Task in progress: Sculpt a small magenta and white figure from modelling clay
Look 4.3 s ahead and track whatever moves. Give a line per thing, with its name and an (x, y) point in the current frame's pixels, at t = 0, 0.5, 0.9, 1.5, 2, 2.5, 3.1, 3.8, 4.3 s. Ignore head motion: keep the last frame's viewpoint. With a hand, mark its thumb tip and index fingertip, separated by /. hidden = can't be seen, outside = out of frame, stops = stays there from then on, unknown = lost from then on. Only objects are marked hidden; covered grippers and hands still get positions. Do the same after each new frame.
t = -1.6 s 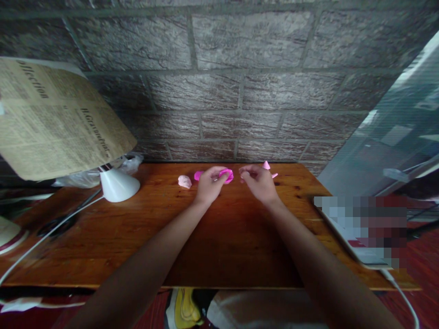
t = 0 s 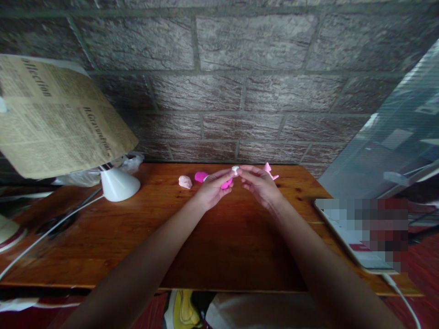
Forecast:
magenta clay piece: (227, 184) (228, 184) (224, 174) (229, 177) (221, 173) (226, 170) (233, 179) (235, 179) (232, 186)
small white clay piece: (235, 170) (237, 169) (236, 168) (243, 168) (236, 182) (232, 191) stops
left hand: (237, 173)/(236, 170) (238, 175)/(236, 172) (237, 176)/(235, 170) (230, 178)/(230, 169) (226, 171)/(223, 168) (225, 170)/(225, 167) (233, 178)/(235, 173) (233, 182)/(236, 183) (231, 187)/(235, 179)
right hand: (237, 171)/(238, 169) (237, 176)/(233, 170) (235, 175)/(234, 169) (237, 172)/(239, 170) (233, 186)/(233, 182) (230, 184)/(234, 177) (232, 179)/(231, 176) (236, 178)/(232, 177) (236, 184)/(227, 186)

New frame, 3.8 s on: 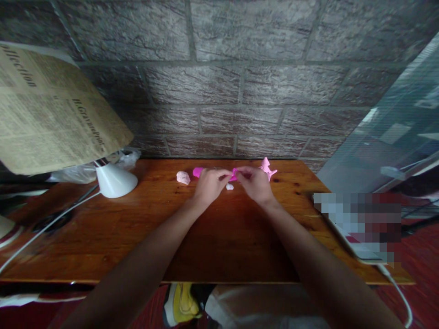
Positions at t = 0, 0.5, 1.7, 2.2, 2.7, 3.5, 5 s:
magenta clay piece: (233, 175) (231, 181) (232, 174) (235, 165) (237, 165) (234, 169) (239, 173)
left hand: (231, 177)/(235, 178) (230, 182)/(234, 174) (230, 173)/(233, 172) (208, 160)/(207, 158) (207, 165)/(211, 163) (208, 177)/(211, 166) (211, 176)/(213, 170)
right hand: (235, 173)/(230, 173) (234, 179)/(225, 181) (230, 177)/(227, 177) (239, 166)/(237, 164) (239, 166)/(239, 163) (234, 169)/(234, 167) (237, 169)/(235, 167)

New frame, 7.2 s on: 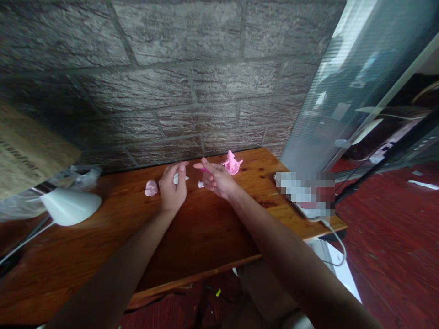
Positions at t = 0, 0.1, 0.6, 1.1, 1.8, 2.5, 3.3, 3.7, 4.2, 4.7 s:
left hand: (183, 167)/(188, 164) (183, 168)/(189, 165) (179, 168)/(188, 167) (193, 172)/(195, 161) (211, 185)/(210, 169) (201, 175)/(204, 161) (195, 167)/(202, 166) (196, 167)/(203, 166) (197, 169)/(198, 165) (197, 169)/(199, 167)
right hand: (200, 156)/(195, 167) (199, 160)/(194, 163) (215, 149)/(210, 168) (202, 166)/(201, 154) (214, 153)/(201, 161) (197, 169)/(197, 170) (195, 168)/(197, 171) (194, 172)/(196, 173) (194, 172)/(197, 172) (195, 171)/(197, 169)

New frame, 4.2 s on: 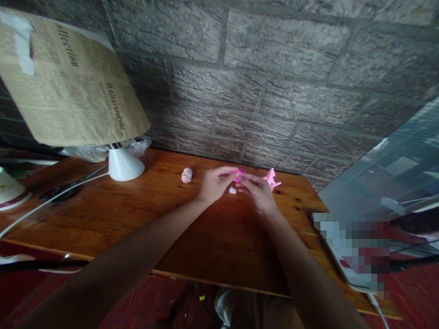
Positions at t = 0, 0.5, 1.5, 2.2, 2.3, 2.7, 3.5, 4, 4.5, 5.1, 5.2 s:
left hand: (240, 174)/(241, 171) (240, 174)/(240, 173) (240, 177)/(241, 173) (237, 177)/(237, 175) (237, 178)/(238, 178) (234, 182)/(240, 186) (236, 182)/(240, 181) (238, 177)/(239, 173) (236, 179)/(238, 184) (237, 177)/(237, 176) (237, 176)/(237, 174)

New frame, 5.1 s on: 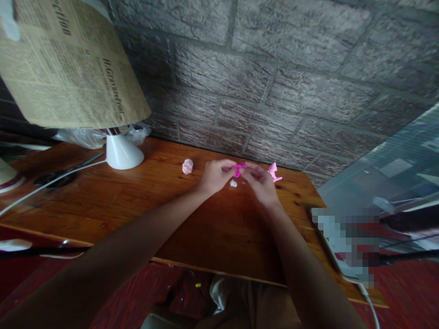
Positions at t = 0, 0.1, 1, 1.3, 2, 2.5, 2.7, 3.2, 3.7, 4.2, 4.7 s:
left hand: (239, 170)/(240, 168) (239, 169)/(239, 167) (236, 175)/(238, 181) (237, 175)/(243, 169) (237, 168)/(240, 171) (240, 171)/(241, 168) (240, 170)/(241, 168) (239, 170)/(240, 175) (243, 163)/(243, 167) (241, 163)/(241, 165) (239, 162)/(239, 162)
right hand: (240, 170)/(241, 165) (235, 174)/(235, 170) (241, 173)/(238, 170) (238, 178)/(234, 173) (238, 172)/(238, 168) (239, 172)/(237, 169) (239, 171)/(238, 169) (239, 171)/(236, 169) (243, 169)/(240, 167) (244, 169)/(243, 165) (233, 175)/(238, 168)

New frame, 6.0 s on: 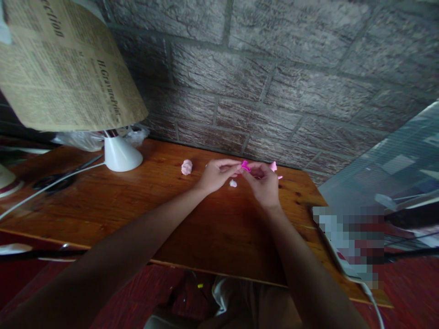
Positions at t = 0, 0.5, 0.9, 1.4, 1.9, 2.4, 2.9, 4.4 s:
left hand: (244, 168)/(244, 164) (241, 167)/(241, 165) (240, 166)/(239, 164) (242, 174)/(240, 170) (242, 172)/(242, 173) (242, 173)/(241, 176) (242, 168)/(244, 163) (236, 173)/(242, 170)

